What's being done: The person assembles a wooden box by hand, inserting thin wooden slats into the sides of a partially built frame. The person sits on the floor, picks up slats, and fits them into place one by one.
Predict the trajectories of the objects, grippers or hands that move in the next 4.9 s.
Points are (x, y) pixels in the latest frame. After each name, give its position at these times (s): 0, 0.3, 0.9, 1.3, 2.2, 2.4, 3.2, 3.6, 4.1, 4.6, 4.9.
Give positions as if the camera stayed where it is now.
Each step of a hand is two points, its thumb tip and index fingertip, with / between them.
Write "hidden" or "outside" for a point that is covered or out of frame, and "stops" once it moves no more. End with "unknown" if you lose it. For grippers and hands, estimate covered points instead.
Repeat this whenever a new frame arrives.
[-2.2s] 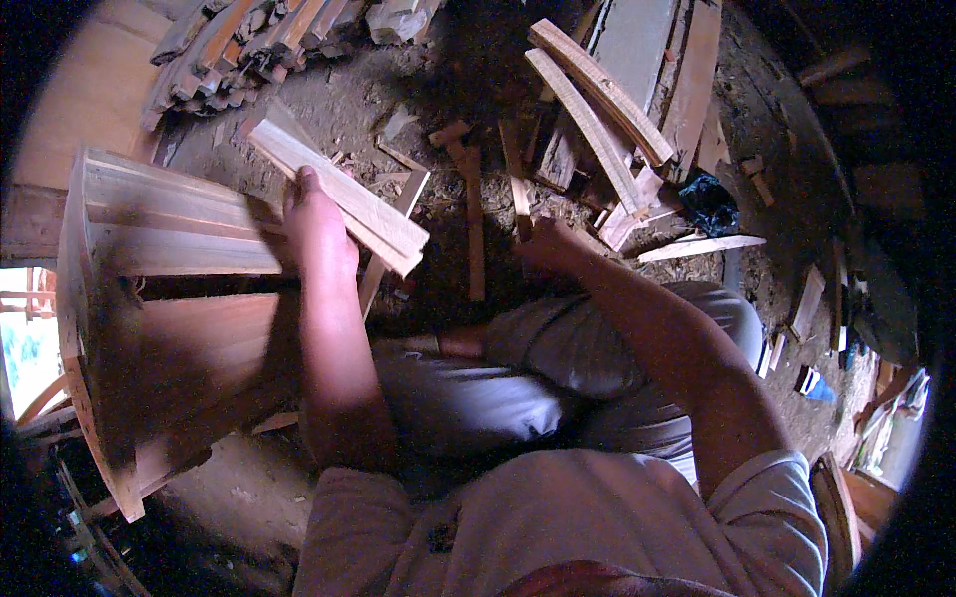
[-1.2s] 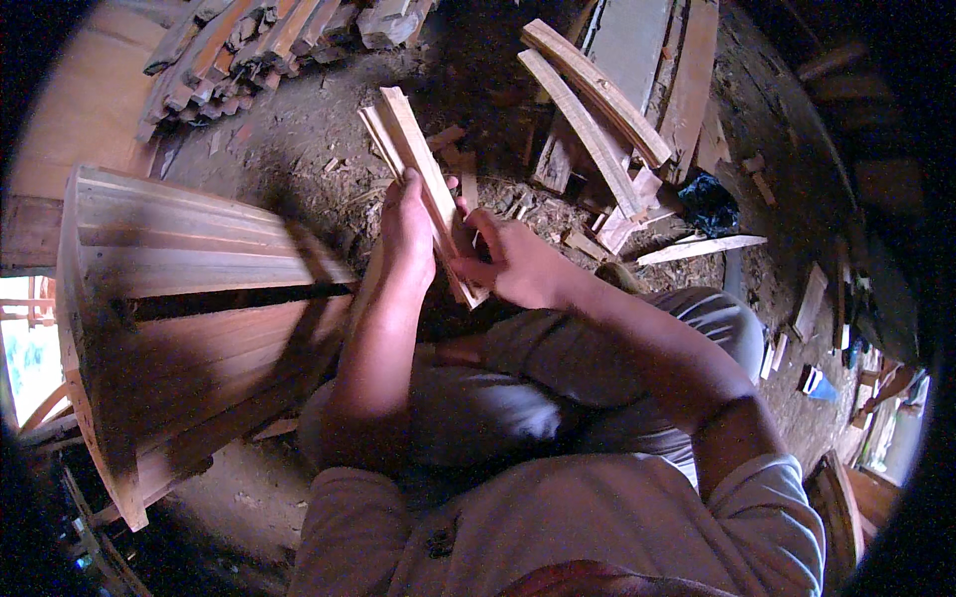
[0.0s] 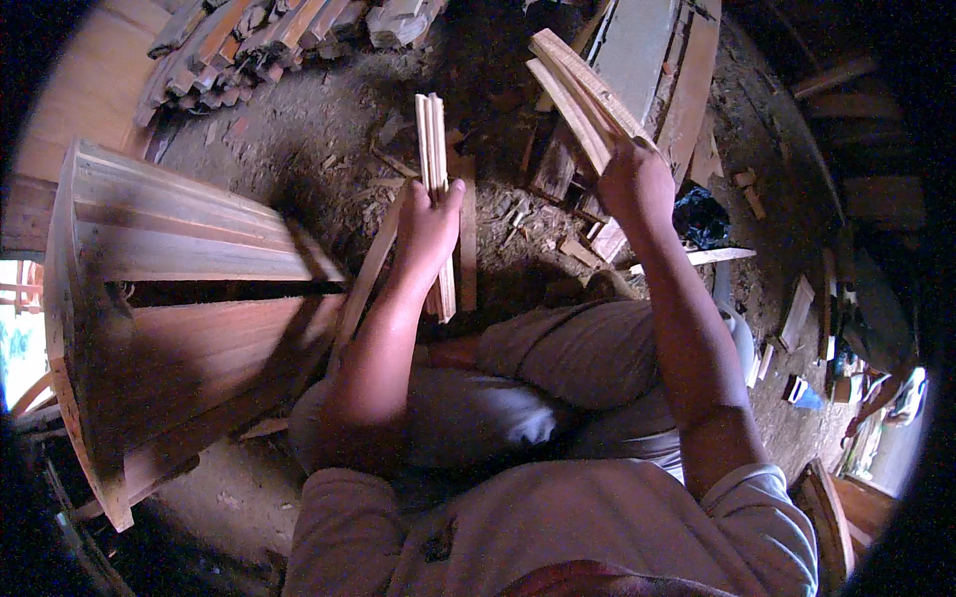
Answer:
bundle of thin wooden slats: (436, 206) (448, 182) (432, 209) (437, 202) (444, 202) (443, 203) (446, 205) (443, 208) (419, 189) (412, 178) (429, 171)
thin wooden slat: (468, 236) (468, 236) (468, 236) (468, 236) (468, 236) (468, 236) (468, 236) (468, 236) (468, 236) (454, 219) (481, 207)
left hand: (457, 183)/(442, 193) (436, 162)/(460, 177) (453, 197)/(431, 197) (460, 192)/(435, 189) (464, 189)/(440, 191) (464, 190)/(440, 191) (468, 192)/(441, 189) (465, 185)/(438, 188) (425, 150)/(421, 166) (435, 153)/(415, 161) (448, 157)/(429, 164)
right hand: (608, 161)/(612, 155) (479, 256)/(470, 216) (599, 171)/(609, 157) (612, 167)/(613, 166) (602, 167)/(609, 151) (613, 168)/(608, 149) (616, 164)/(616, 158) (617, 164)/(613, 162) (504, 250)/(512, 229) (463, 282)/(474, 272) (529, 279)/(535, 274)

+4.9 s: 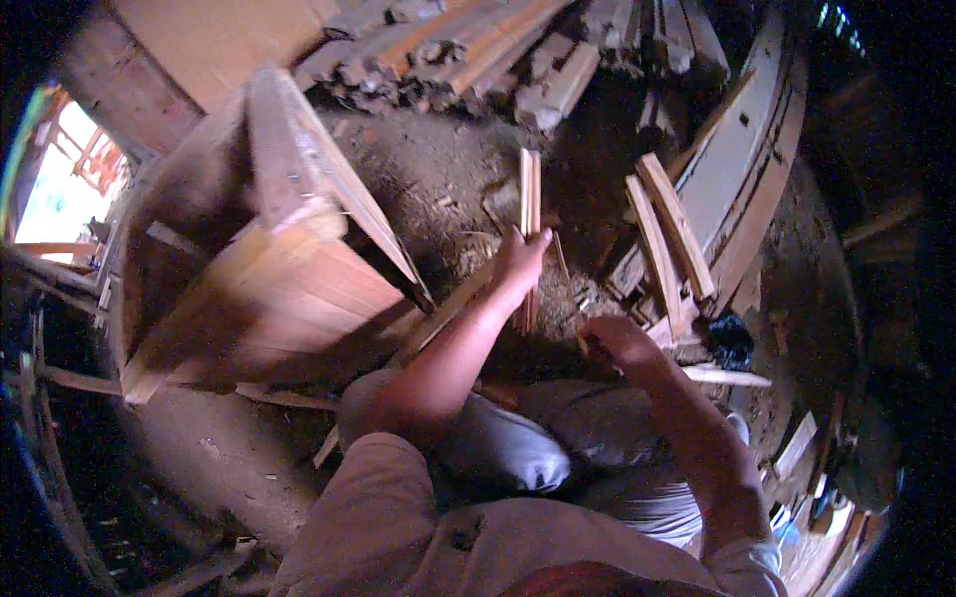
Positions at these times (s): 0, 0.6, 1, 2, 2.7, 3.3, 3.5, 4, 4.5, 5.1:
bundle of thin wooden slats: (530, 239) (525, 277) (190, 418) (113, 240) (114, 230) (155, 214) (174, 198) (169, 198) (170, 233) (154, 257)
thin wooden slat: (566, 281) (613, 335) (619, 322) (211, 128) (227, 121) (252, 142) stops
thin wooden slat: hidden hidden hidden hidden hidden hidden hidden hidden (146, 248) (132, 282)
left hand: (550, 233)/(530, 233) (545, 295)/(523, 284) (211, 407)/(205, 402) (136, 227)/(129, 239) (134, 231)/(126, 242) (159, 174)/(168, 178) (212, 146)/(204, 149) (199, 174)/(184, 166) (176, 198)/(174, 194) (158, 217)/(156, 223)
right hand: (584, 349)/(589, 348) (653, 395)/(644, 366) (652, 396)/(643, 378) (268, 194)/(281, 182) (265, 186)/(292, 155) (658, 336)/(659, 333) (653, 345)/(655, 336) (644, 358)/(646, 346) stops

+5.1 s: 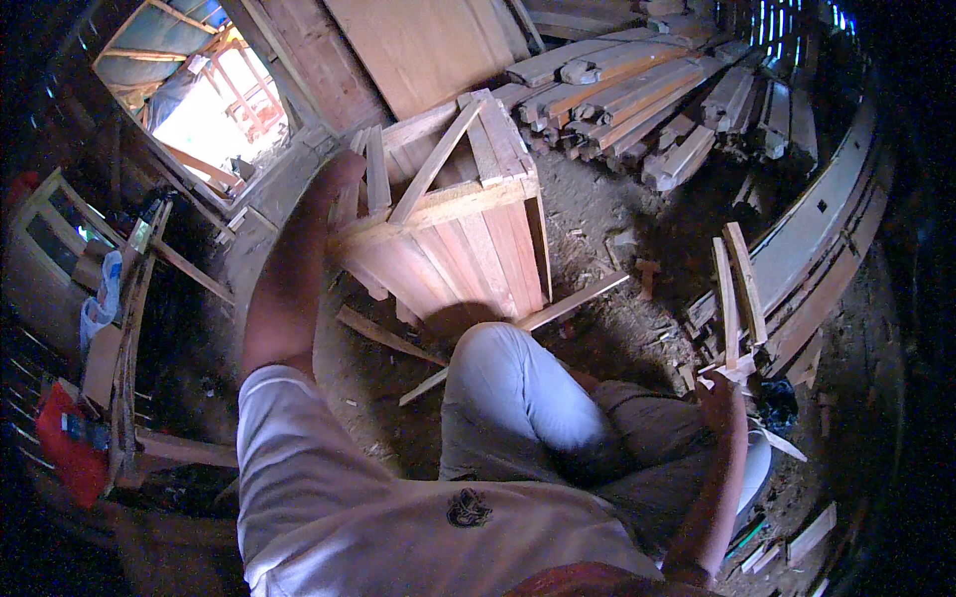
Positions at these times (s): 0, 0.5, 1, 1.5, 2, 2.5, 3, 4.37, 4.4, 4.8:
thin wooden slat: (436, 161) (436, 161) (435, 148) (462, 142) stops
thin wooden slat: (376, 170) (376, 170) (378, 169) (379, 168) (380, 167) (425, 163) (439, 149) stops
thin wooden slat: hidden hidden hidden hidden hidden hidden hidden (387, 164) (390, 163) (411, 161)
left hand: (356, 162)/(350, 166) (403, 127)/(387, 130) (448, 128)/(439, 128) (464, 123)/(458, 121) (392, 160)/(366, 153) (434, 149)/(409, 149) (442, 143)/(423, 152) (397, 149)/(377, 158) (401, 150)/(381, 159) (423, 148)/(402, 155)

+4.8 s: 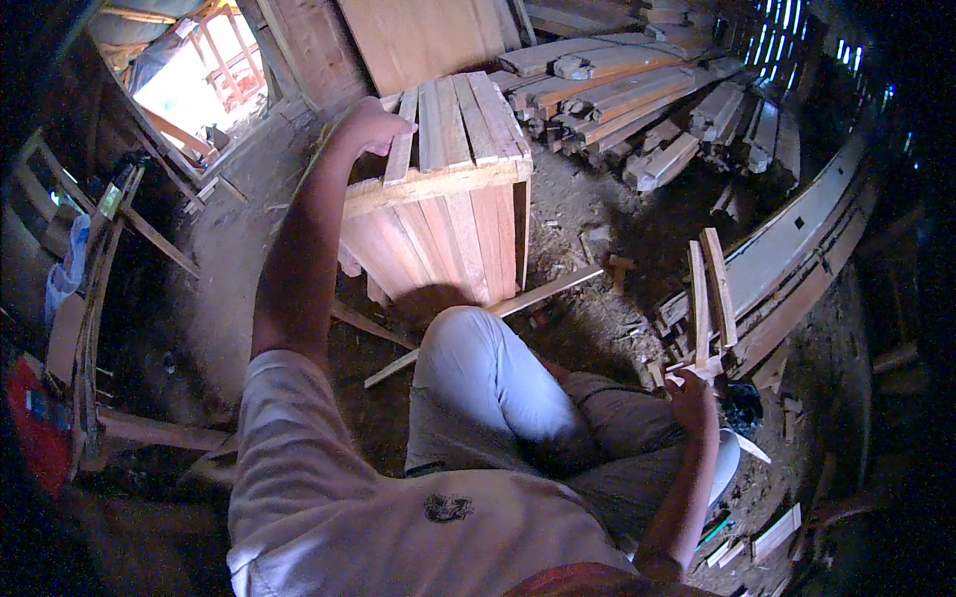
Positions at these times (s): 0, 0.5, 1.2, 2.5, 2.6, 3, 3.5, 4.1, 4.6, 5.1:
thin wooden slat: hidden hidden (338, 154) (388, 139) stops
thin wooden slat: hidden hidden hidden (333, 161) (343, 156) (361, 145) (365, 145) (368, 148) hidden hidden
left hand: (412, 126)/(390, 132) (411, 122)/(395, 132) (347, 153)/(327, 148) (337, 140)/(317, 143) (350, 148)/(336, 157) (369, 142)/(357, 150) (370, 142)/(373, 145) (372, 145)/(375, 146) (338, 142)/(348, 140) (330, 134)/(341, 134)
right hand: (668, 384)/(677, 376) (669, 386)/(677, 375) (672, 386)/(680, 376) (667, 384)/(676, 374) (673, 386)/(682, 376) (676, 385)/(682, 374) (674, 386)/(682, 376) (672, 386)/(681, 375) (659, 387)/(668, 374) (700, 345)/(707, 345)

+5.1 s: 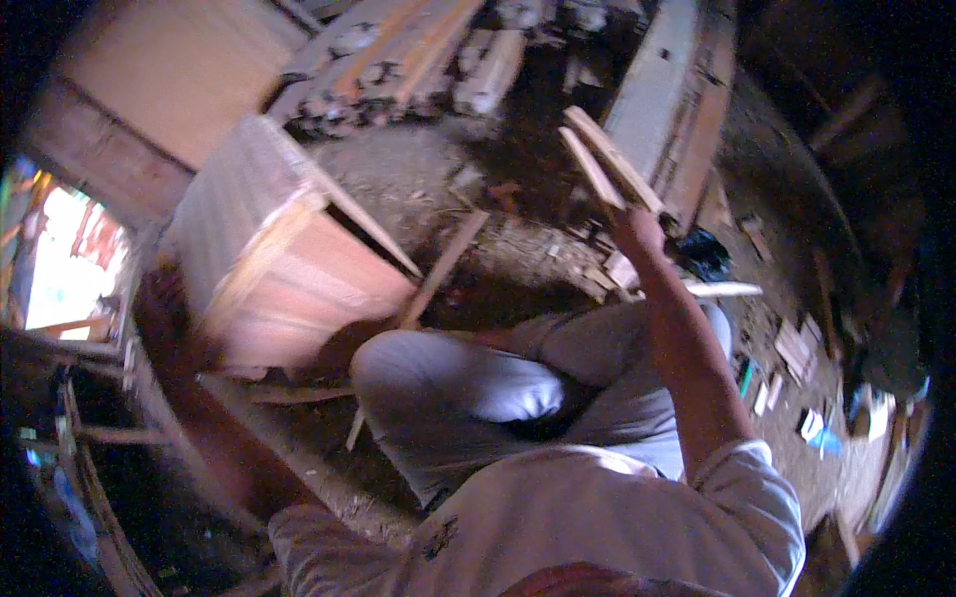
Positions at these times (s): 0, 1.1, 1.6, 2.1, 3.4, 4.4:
pair of pale wooden slats: (599, 176) (460, 314) (151, 327) (188, 267) stops
left hand: (170, 257)/(180, 248) (497, 377)/(486, 357) (165, 345)/(168, 336) (187, 257)/(188, 265) (170, 262)/(181, 269) (183, 265)/(180, 279)
right hand: (629, 227)/(636, 222) (516, 408)/(509, 388) (584, 303)/(577, 275) (615, 298)/(615, 276) stops

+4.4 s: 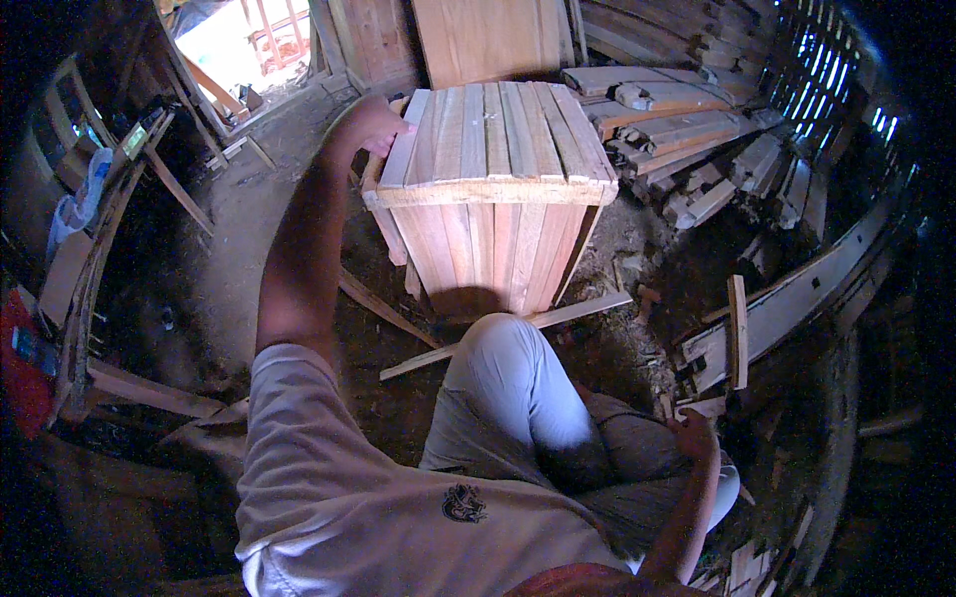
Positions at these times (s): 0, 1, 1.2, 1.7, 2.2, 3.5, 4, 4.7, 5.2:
left hand: (413, 128)/(394, 135) (437, 101)/(426, 106) (702, 482)/(710, 466) (699, 591)/(707, 578) (694, 590)/(694, 570) (649, 537)/(657, 545) (591, 337)/(595, 327) (407, 126)/(403, 126) (402, 131)/(398, 138)
right hand: (670, 422)/(683, 411) (670, 430)/(682, 420) (664, 419)/(675, 409) (647, 400)/(656, 392) (643, 390)/(649, 384) (649, 397)/(654, 395) (653, 399)/(660, 394) (655, 247)/(667, 226) (697, 283)/(706, 257)

